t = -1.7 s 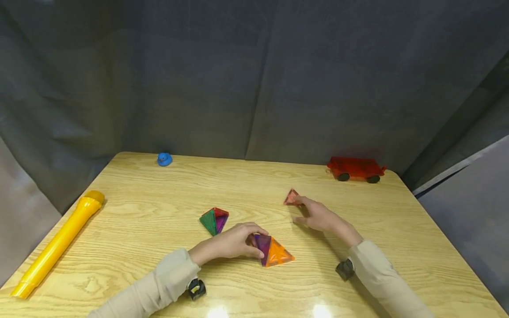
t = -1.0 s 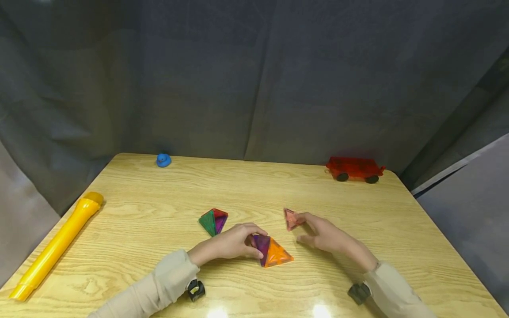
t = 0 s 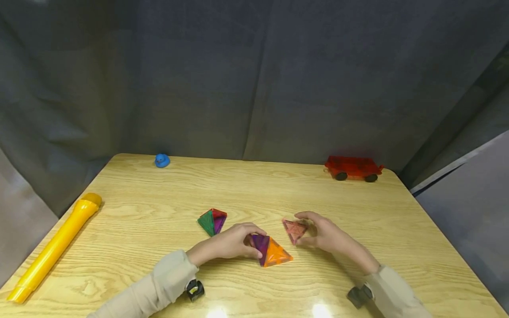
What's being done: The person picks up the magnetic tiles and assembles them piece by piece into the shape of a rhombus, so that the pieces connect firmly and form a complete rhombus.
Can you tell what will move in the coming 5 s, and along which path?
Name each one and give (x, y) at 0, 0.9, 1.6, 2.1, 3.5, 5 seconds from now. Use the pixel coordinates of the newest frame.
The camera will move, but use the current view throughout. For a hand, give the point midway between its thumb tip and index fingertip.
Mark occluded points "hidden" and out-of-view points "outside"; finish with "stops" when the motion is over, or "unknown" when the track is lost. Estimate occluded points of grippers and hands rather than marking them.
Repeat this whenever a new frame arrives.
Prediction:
pink triangular magnetic tile: (294, 231) (295, 230) (291, 234) (288, 236) (284, 241) (283, 245)
right hand: (302, 227) (299, 231) (299, 232) (298, 236) (287, 234) (284, 237)

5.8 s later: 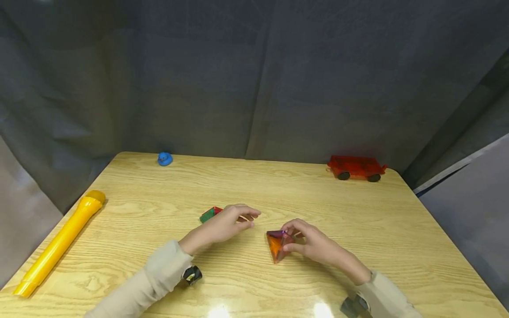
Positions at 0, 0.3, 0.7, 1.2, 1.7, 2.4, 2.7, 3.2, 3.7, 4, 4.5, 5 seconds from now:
pink triangular magnetic tile: (284, 246) (284, 247) (285, 247) (284, 246) (285, 243) (281, 236) (279, 236) (275, 234) (275, 234) (274, 234) (269, 233) (268, 234)
joined purple and orange magnetic tiles: (275, 242) (277, 241) (277, 240) (277, 239) (277, 236) (274, 231) (272, 230) (268, 229) (267, 229) (267, 227) (266, 223) (265, 222)
green, red and purple magnetic tile pyramid: (212, 215) (212, 215) (212, 215) (214, 220) (228, 226) (248, 232) (251, 232) stops
left hand: (265, 217) (253, 206) (232, 202) (227, 215) (239, 219) (258, 225) (262, 225) stops
right hand: (288, 238) (291, 239) (288, 236) (286, 238) (286, 235) (282, 229) (279, 228) (276, 228) (275, 227) (275, 227) (270, 225) (268, 225)

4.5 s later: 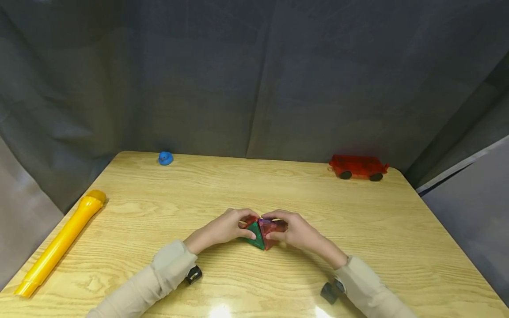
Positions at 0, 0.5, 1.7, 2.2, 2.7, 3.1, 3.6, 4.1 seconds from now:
pink triangular magnetic tile: (270, 233) (270, 234) (270, 230) (270, 219) (268, 207) stops
joined purple and orange magnetic tiles: (267, 223) (266, 222) (268, 218) (267, 208) (266, 197) stops
green, red and purple magnetic tile pyramid: (254, 232) (254, 233) (255, 229) (257, 218) (255, 206) stops
left hand: (266, 226) (266, 226) (267, 221) (267, 211) (267, 200) (265, 198) stops
right hand: (271, 225) (269, 225) (272, 219) (272, 208) (271, 197) (270, 194) (276, 190) (290, 188)

